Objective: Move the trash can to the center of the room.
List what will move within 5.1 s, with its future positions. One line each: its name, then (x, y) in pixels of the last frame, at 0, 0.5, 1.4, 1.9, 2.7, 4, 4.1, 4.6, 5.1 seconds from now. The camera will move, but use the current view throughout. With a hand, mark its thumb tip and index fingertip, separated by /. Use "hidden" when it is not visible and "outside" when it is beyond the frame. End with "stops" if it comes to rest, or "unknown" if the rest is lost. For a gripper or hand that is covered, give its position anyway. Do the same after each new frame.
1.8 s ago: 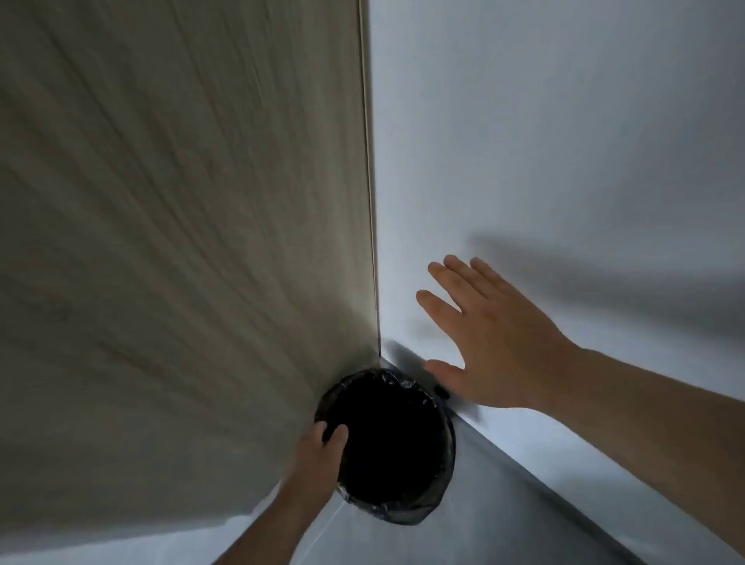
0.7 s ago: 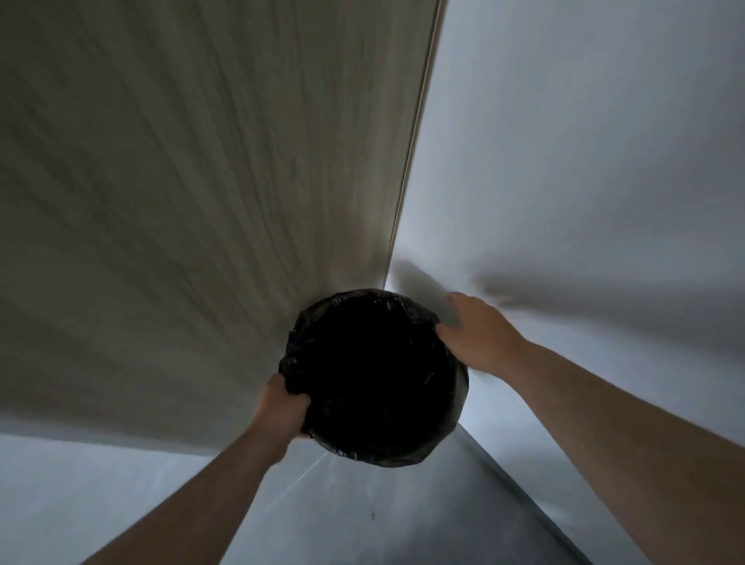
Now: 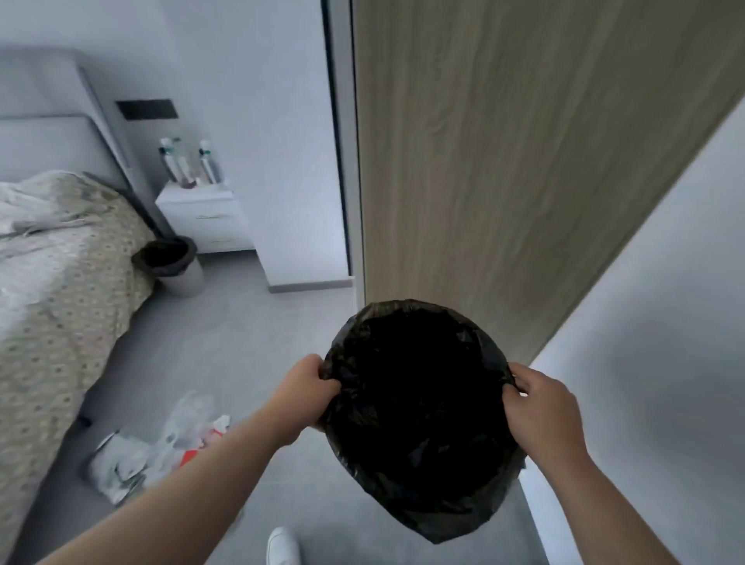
trash can with black liner: (421, 414) (74, 436) outside outside (83, 347) (252, 435) stops
left hand: (333, 386)/(334, 381) outside outside outside (24, 341)/(23, 345) (218, 415)/(216, 415) (219, 416)/(217, 416) (215, 416)/(211, 398) (125, 442)/(119, 430)
right hand: (512, 385)/(492, 377) (184, 353)/(181, 359) outside outside (121, 319)/(123, 319) (286, 432)/(279, 435) (286, 433)/(279, 436) (263, 418)/(285, 407) (161, 435)/(169, 419)

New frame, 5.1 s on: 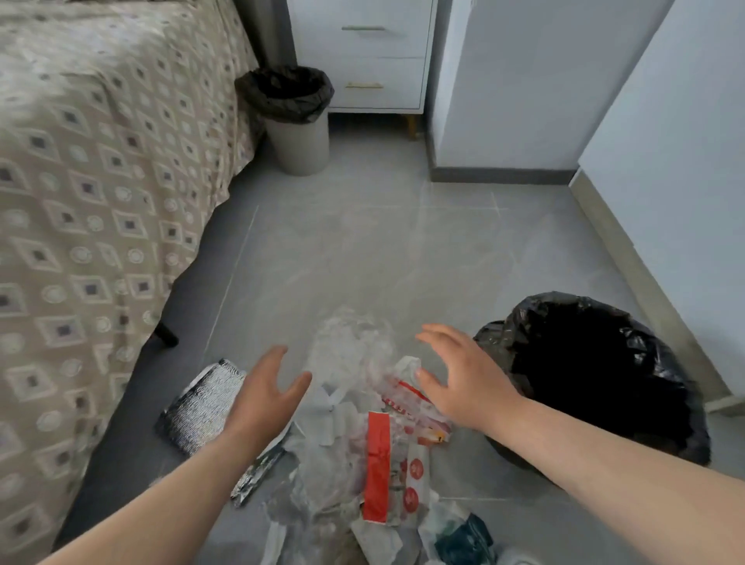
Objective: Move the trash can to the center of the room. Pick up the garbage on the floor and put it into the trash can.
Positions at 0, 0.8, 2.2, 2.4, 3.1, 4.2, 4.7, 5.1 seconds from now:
white tote bag with handles: hidden (256, 428) (293, 362) (313, 323) (575, 332) (530, 375) stops
red foil wrapper with floral plastic: (388, 468) (393, 480) (439, 418) (527, 390) outside (684, 345) (545, 386) (532, 396)
left hand: (309, 375)/(285, 347) (318, 423)/(312, 400) (262, 346)/(265, 333) (285, 313)/(287, 296) (563, 330)/(572, 312) (553, 414)/(518, 332) (549, 408)/(518, 327) (549, 409)/(520, 328)
right hand: (415, 369)/(415, 336) (385, 435)/(392, 425) (477, 386)/(468, 362) (591, 362)/(589, 339) outside (729, 313)/(731, 301) (545, 375)/(558, 341) (528, 399)/(545, 359)

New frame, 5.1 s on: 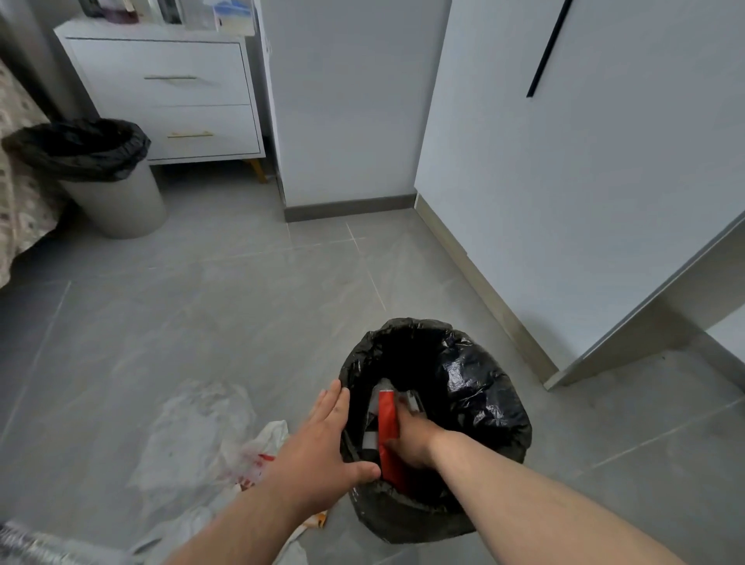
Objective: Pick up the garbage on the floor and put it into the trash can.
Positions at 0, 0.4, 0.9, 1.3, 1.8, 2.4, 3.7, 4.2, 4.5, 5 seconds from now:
red foil wrapper with floral plastic: (390, 433) (401, 422) stops
white plastic bag: outside outside outside outside outside outside (243, 424) (400, 395) (412, 408) (412, 408)
red and white printed wrapper: (262, 472) (262, 472) (262, 472) (262, 472) (262, 484) (265, 496) (399, 330) (536, 296) (502, 324) (365, 413)
left hand: (381, 459)/(345, 373) (369, 442)/(339, 359) outside/(71, 527) outside outside outside (156, 409)/(179, 418) (403, 398)/(407, 411) (422, 432)/(381, 380) (404, 481)/(360, 385)
right hand: (385, 439)/(398, 389) (394, 382)/(399, 392) (237, 476)/(245, 461) (241, 520)/(250, 495) (271, 502)/(289, 480) (288, 518)/(301, 514) (433, 397)/(425, 385) (551, 344)/(543, 332) (532, 372)/(523, 364) (396, 419)/(412, 367)

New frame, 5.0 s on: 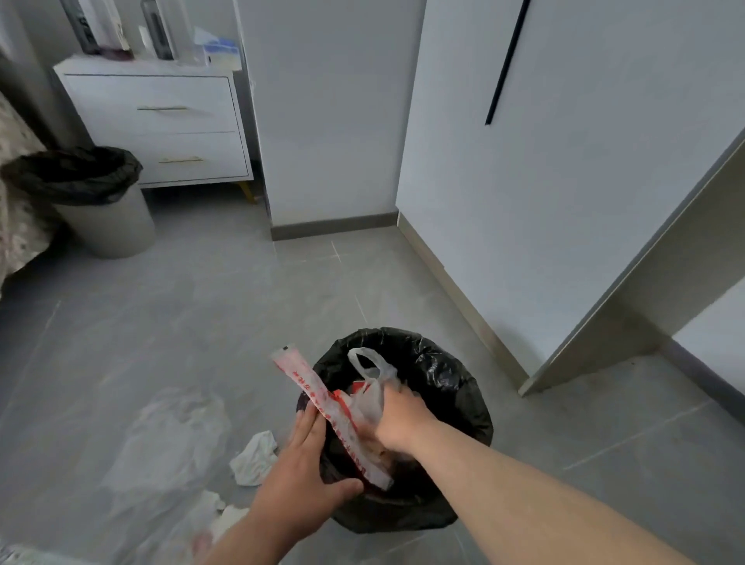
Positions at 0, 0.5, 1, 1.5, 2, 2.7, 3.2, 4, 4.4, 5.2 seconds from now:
red and white printed wrapper: (335, 417) (353, 447) (323, 425) stops
narrow clear plastic wrapper: hidden (163, 558) (163, 558) (163, 558) outside (97, 558) (232, 415) (338, 403) (342, 431) (335, 415)
small white paper scrap: (231, 521) (231, 521) (231, 521) (231, 521) (226, 526) (187, 470) (355, 356) (400, 398) (415, 412) (415, 412)
left hand: (364, 475)/(326, 388) (361, 473)/(308, 393) outside outside outside outside/(63, 555) (247, 446)/(240, 416) (379, 471)/(310, 385) (364, 484)/(311, 424) (147, 524)/(127, 510)
right hand: (363, 421)/(381, 374) (346, 441)/(389, 402) (192, 431)/(189, 441) (237, 510)/(244, 498) (227, 526)/(242, 504) (195, 474)/(199, 475) (365, 359)/(364, 359) (347, 415)/(371, 365) (363, 461)/(378, 423) (199, 472)/(194, 467)

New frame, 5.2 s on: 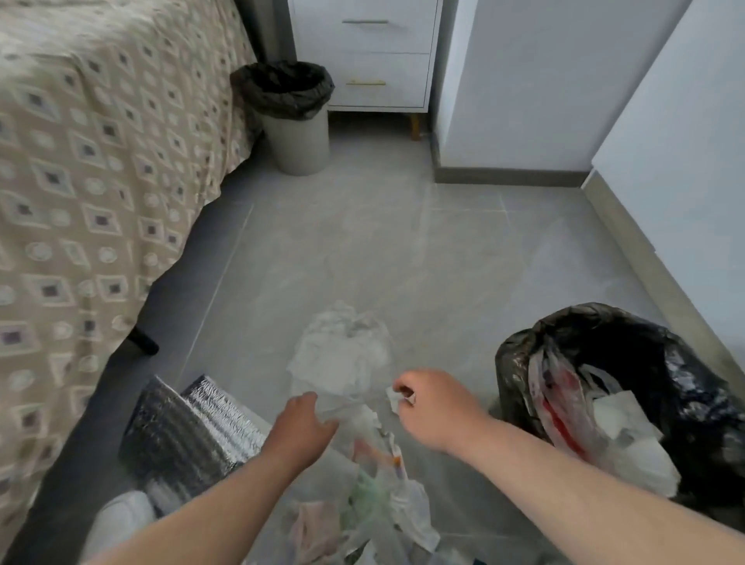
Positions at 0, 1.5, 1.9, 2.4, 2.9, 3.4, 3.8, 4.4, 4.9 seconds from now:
large clear plastic bag: (341, 353) (419, 281) (648, 358) (620, 399) (574, 407) (598, 413) stops
crumpled white tissue: (398, 400) (555, 373) outside (636, 392) (566, 442) (581, 442) (594, 442) stops
clear bag with pink label: (314, 528) (314, 528) (314, 528) (314, 528) (314, 528) (314, 528) (314, 528) (328, 545) (315, 504)
plastic pouch with white label: outside outside outside outside outside outside outside outside (423, 507)
left hand: (335, 419)/(316, 399) (379, 308)/(365, 298) (597, 375)/(589, 362) (622, 467)/(533, 361) (597, 465)/(549, 361) (375, 433)/(372, 443) (333, 528)/(300, 515) (331, 536)/(317, 549) (310, 498)/(307, 508)
right hand: (403, 395)/(392, 388) (566, 361)/(580, 380) outside (648, 396)/(633, 362) (571, 457)/(568, 399) (489, 387)/(487, 396) (397, 500)/(396, 497) outside/(388, 551) (412, 498)/(401, 485)

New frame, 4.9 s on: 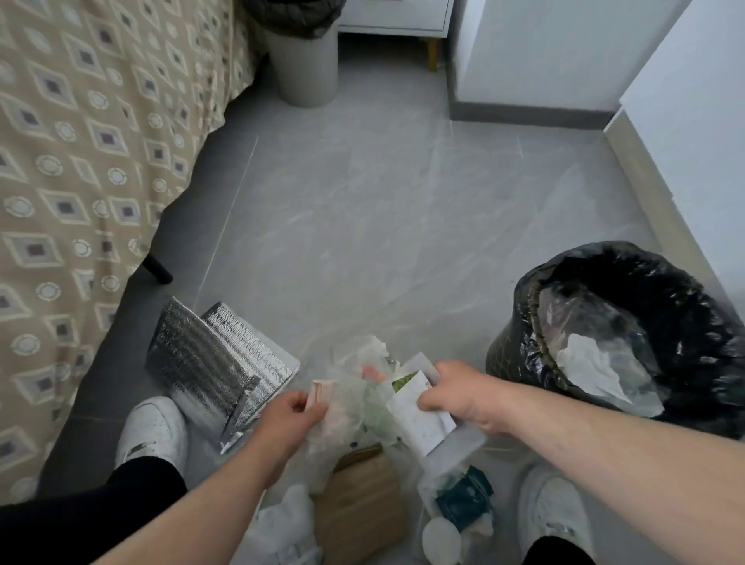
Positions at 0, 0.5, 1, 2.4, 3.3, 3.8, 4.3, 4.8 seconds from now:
clear bag with pink label: (328, 414) (487, 331) (623, 355) (571, 330) (571, 330) hidden hidden hidden
plastic pouch with white label: (428, 416) outside outside (609, 361) stops
brown cardboard piece: (359, 507) (359, 507) (359, 507) (359, 507) (370, 491) (412, 398) (723, 282) (666, 230)
clear bag with teal packaging: (462, 499) (462, 499) (462, 499) (462, 499) (446, 500) (543, 412) outside outside
crumpled white plastic packaging: (279, 534) (279, 534) (279, 534) (279, 534) (296, 548) (325, 490) (641, 403) (659, 331)
left hand: (325, 406)/(322, 414) (493, 308)/(492, 327) (649, 320)/(597, 308) (345, 475)/(324, 431) (352, 475)/(337, 461) (383, 382)/(377, 371) (644, 273)/(630, 258) (626, 248)/(608, 247)
right hand: (420, 405)/(410, 396) outside outside (442, 481)/(450, 446) (448, 469)/(451, 460) (533, 367)/(544, 347) outside outside

